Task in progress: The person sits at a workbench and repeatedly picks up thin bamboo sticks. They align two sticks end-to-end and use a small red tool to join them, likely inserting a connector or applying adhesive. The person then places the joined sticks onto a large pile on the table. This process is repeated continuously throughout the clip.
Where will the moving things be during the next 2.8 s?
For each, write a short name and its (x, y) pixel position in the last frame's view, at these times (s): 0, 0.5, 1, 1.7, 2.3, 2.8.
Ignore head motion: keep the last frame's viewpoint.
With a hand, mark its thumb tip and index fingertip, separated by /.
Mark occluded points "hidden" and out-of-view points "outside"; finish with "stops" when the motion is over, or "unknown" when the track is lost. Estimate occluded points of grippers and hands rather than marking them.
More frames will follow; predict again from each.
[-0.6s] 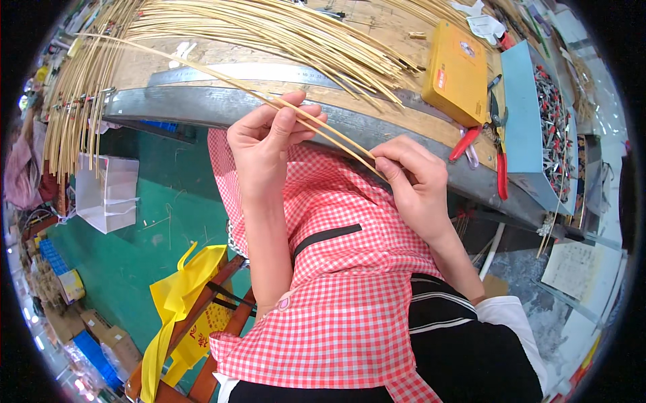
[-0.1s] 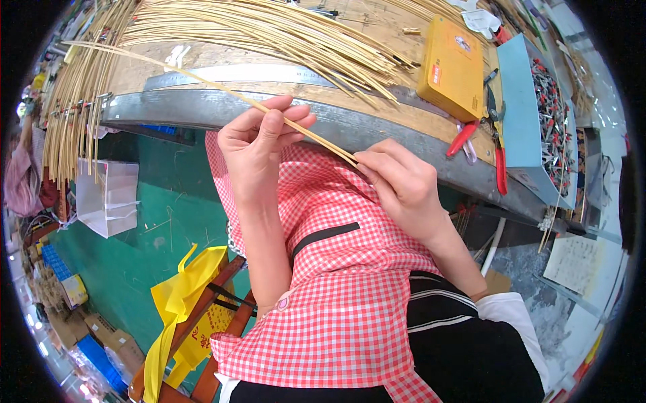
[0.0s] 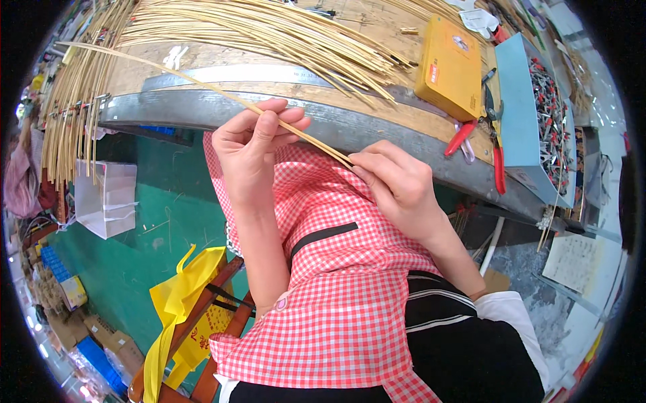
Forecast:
pair of thin bamboo sticks: (248, 105) (246, 111) (240, 110) (239, 104) (249, 107) (274, 97)
single thin bamboo stick: hidden (278, 48) (308, 74) (308, 45) (245, 102) (270, 92)
left hand: (268, 111)/(279, 101) (256, 111)/(266, 102) (256, 112)/(267, 102) (264, 107)/(276, 100) (270, 109)/(284, 99) (306, 116)/(314, 104)
right hand: (363, 171)/(361, 159) (372, 102)/(371, 99) (424, 157)/(429, 152) (419, 132)/(420, 127) (392, 181)/(391, 174) (361, 174)/(363, 167)

